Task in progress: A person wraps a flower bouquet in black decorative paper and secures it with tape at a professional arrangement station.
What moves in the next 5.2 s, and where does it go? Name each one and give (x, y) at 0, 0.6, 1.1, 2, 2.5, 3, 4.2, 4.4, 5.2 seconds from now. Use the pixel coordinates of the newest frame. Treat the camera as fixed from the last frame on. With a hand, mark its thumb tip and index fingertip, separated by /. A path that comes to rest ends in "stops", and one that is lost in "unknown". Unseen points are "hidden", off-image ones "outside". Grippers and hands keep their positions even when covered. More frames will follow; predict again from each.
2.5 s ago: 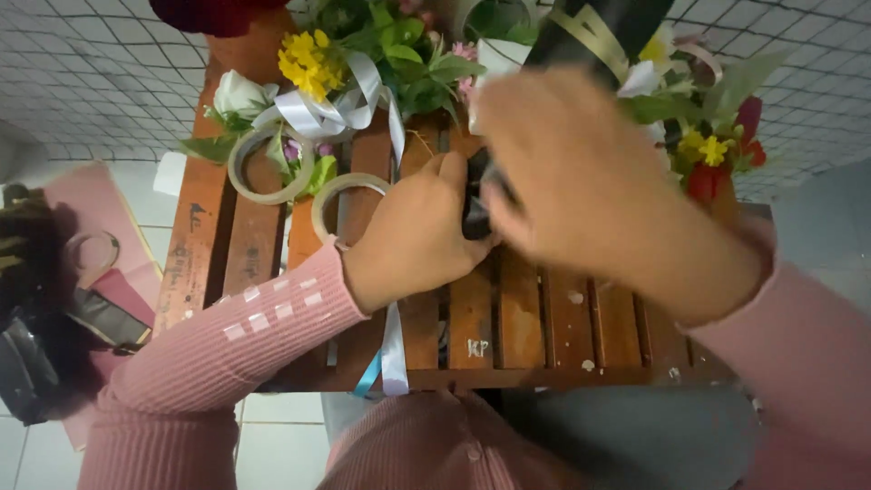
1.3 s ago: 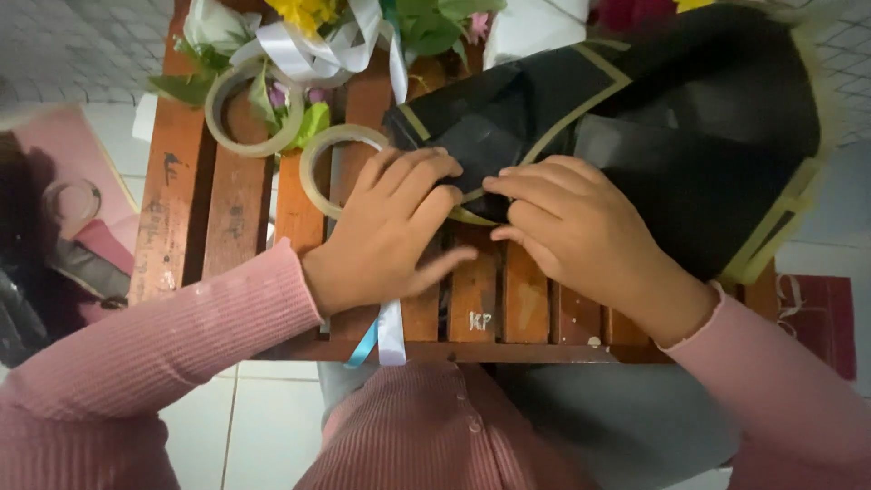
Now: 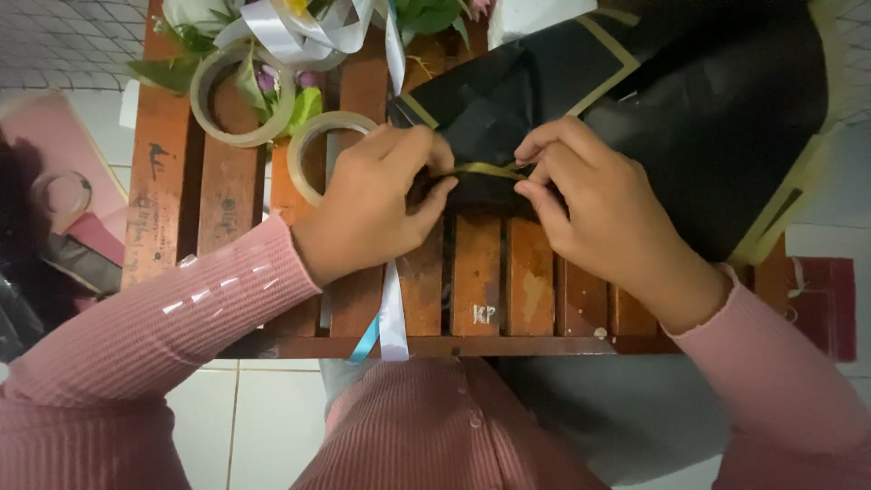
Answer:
flower bouquet wrapped in black paper: (640, 122) (650, 120) (641, 104) (591, 108) (579, 108) (630, 103) (639, 108) (639, 119) (651, 122)
small piece of clear tape: hidden hidden hidden (193, 237) (229, 240) (478, 160) (474, 161) (493, 169) hidden
left hand: (453, 180)/(440, 171) (430, 157)/(484, 149) (440, 165)/(459, 182) (471, 145)/(472, 156) (433, 161)/(452, 153) (459, 180)/(457, 187) (457, 176)/(453, 183) (459, 179)/(454, 188) (476, 199)/(496, 126)
right hand: (521, 185)/(539, 191) (526, 175)/(541, 176) (509, 173)/(495, 168) (188, 247)/(196, 248) (234, 243)/(238, 234) (487, 166)/(491, 158) (474, 159)/(482, 151) (491, 212)/(476, 175) (523, 251)/(500, 218)

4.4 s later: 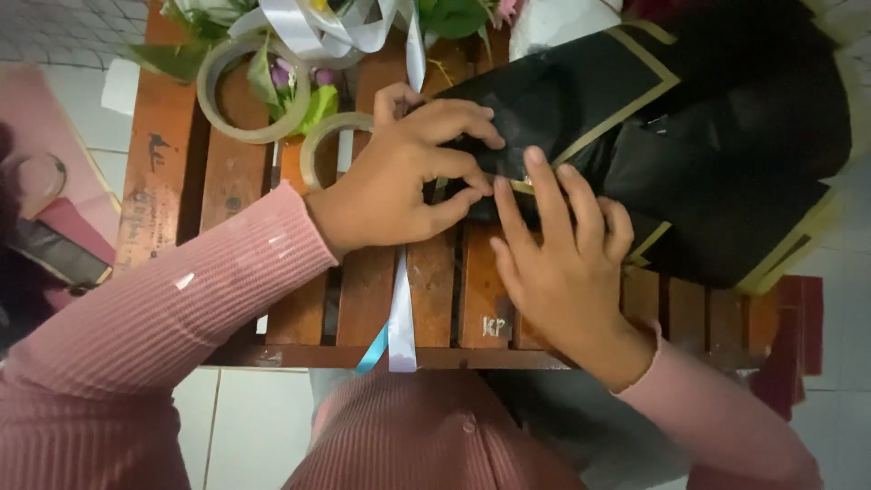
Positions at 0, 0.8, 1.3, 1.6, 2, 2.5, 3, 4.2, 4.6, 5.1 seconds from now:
flower bouquet wrapped in black paper: (674, 143) (686, 147) (661, 147) (678, 148) (758, 34) (555, 7) outside outside outside outside
left hand: (483, 190)/(478, 199) (500, 212)/(527, 140) (509, 240)/(547, 141) (483, 184)/(565, 138) (501, 162)/(546, 43) (448, 74)/outside (533, 84)/outside (512, 98)/outside (501, 47)/outside outside
right hand: (512, 225)/(500, 187) (548, 268)/(528, 234) (570, 200)/(645, 86) outside outside (583, 170)/(677, 58) (526, 130)/(594, 36) (552, 143)/(608, 49) (555, 134)/(586, 54) (555, 138)/(574, 76)

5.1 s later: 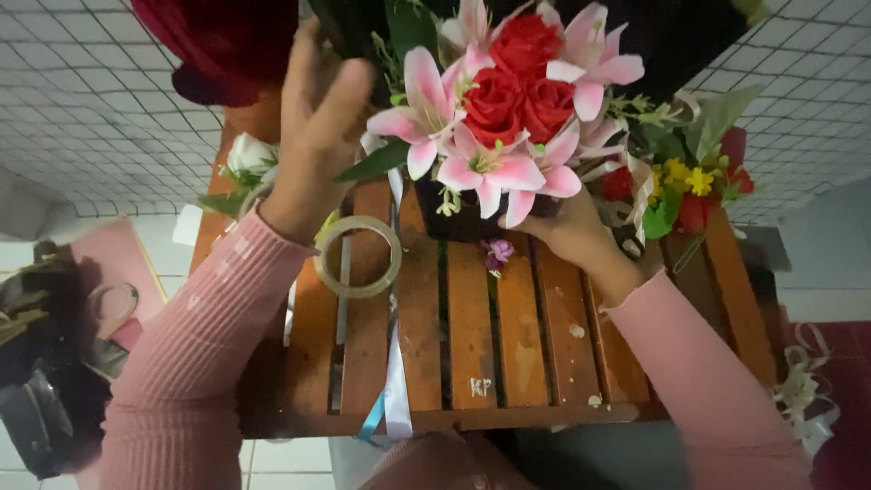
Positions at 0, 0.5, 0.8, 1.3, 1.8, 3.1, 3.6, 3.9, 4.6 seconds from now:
flower bouquet wrapped in black paper: (506, 109) (507, 107) (508, 110) (496, 113) (491, 111) (499, 119) (506, 119) (520, 127) (494, 156)
left hand: (355, 59)/outside (338, 52)/outside (316, 76)/outside (458, 226)/(442, 186) (448, 227)/(431, 184) (468, 203)/(434, 128) (466, 216)/(438, 141) (468, 220)/(448, 160) (473, 245)/(444, 182)
right hand: (500, 220)/(507, 174) (503, 219)/(513, 170) (502, 224)/(506, 200) (522, 180)/(532, 133) (632, 34)/(649, 60) (505, 219)/(536, 154) (530, 195)/(556, 183) (552, 179)/(561, 189) (538, 186)/(540, 174)

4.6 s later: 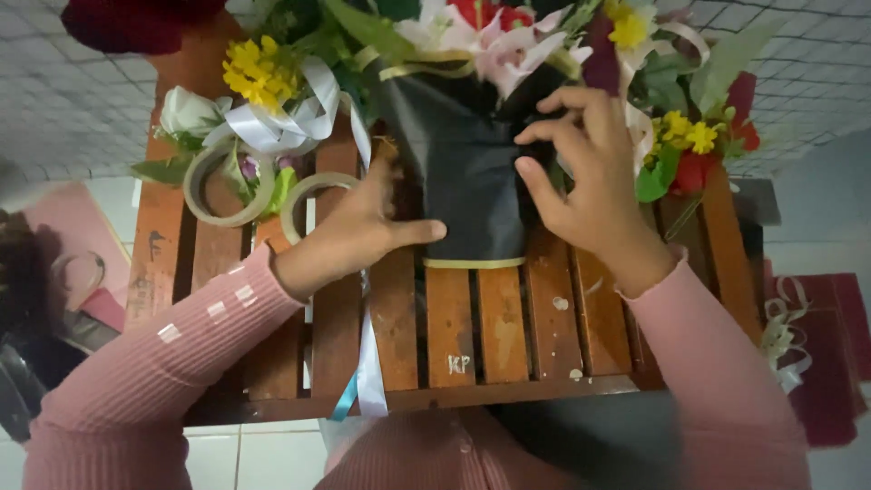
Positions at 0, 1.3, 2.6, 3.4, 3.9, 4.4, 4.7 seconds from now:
flower bouquet wrapped in black paper: (470, 116) (480, 113) (541, 76) (500, 61) (476, 78) (492, 86) (509, 94)
left hand: (446, 222)/(415, 145) (427, 120)/(416, 136) (465, 170)/(419, 108) (466, 206)/(448, 128) (460, 192)/(433, 121) (467, 189)/(434, 119) (441, 188)/(398, 112)
right hand: (520, 153)/(522, 138) (505, 162)/(579, 100) (499, 178)/(542, 126) (469, 221)/(478, 174) (484, 244)/(506, 203) (476, 218)/(468, 223) (307, 238)/(277, 221)

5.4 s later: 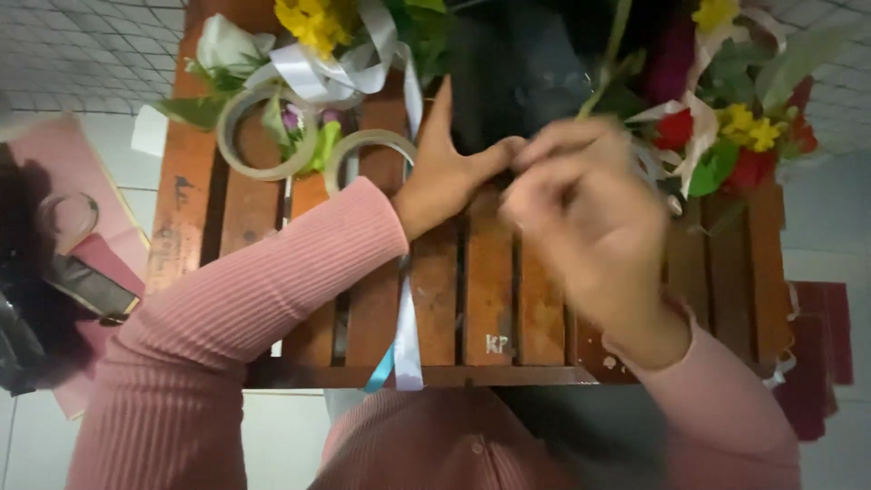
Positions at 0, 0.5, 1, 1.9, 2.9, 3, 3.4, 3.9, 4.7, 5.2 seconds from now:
flower bouquet wrapped in black paper: (551, 54) (560, 65) (558, 67) (570, 66) (570, 74) (567, 75) (570, 65) (544, 57) (569, 60) (584, 57)
small piece of clear tape: (506, 207) (544, 148) (547, 142) (546, 140) (562, 135) (563, 135) (548, 126) (518, 105) (531, 96) hidden
left hand: (522, 138)/(478, 68) (537, 161)/(509, 81) (541, 158)/(509, 81) (540, 169)/(504, 81) (536, 176)/(515, 93) (536, 179)/(515, 94) (539, 169)/(515, 86) (528, 160)/(490, 63) (538, 146)/(495, 88) (548, 161)/(494, 86)
right hand: (500, 197)/(501, 205) (562, 144)/(563, 144) (540, 144)/(569, 134) (564, 142)/(559, 142) (558, 125)/(635, 114) (570, 123)/(631, 125) (618, 114)/(651, 121) (553, 141)/(589, 84) (616, 125)/(718, 92) (292, 212)/(265, 209)

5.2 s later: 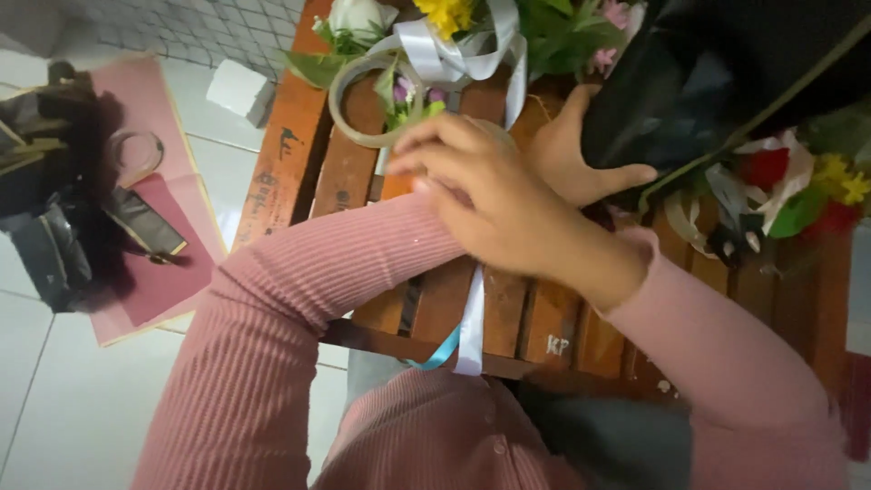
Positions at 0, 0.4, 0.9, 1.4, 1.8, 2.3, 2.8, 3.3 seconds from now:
flower bouquet wrapped in black paper: (714, 75) (700, 73) (721, 70) (739, 88) (762, 111) (754, 115) (757, 110) (771, 100)
small piece of clear tape: hidden hidden hidden (692, 118) (681, 136) (679, 146) (681, 141) hidden
small piece of clear tape: hidden (381, 201) (522, 235) (795, 208) (758, 199) (737, 199) (725, 200) (713, 185)
left hand: (653, 171)/(604, 91) (650, 165)/(602, 92) (654, 164)/(610, 91) (656, 158)/(647, 98) (665, 176)/(659, 123) (667, 181)/(659, 130) (669, 181)/(662, 127) (672, 186)/(665, 130)
right hand: (421, 174)/(391, 167) (389, 210)/(382, 208) (543, 234)/(530, 237) (799, 197)/(812, 203) (750, 196)/(765, 199) (733, 197)/(750, 196) (718, 204)/(733, 197) (713, 204)/(718, 169)

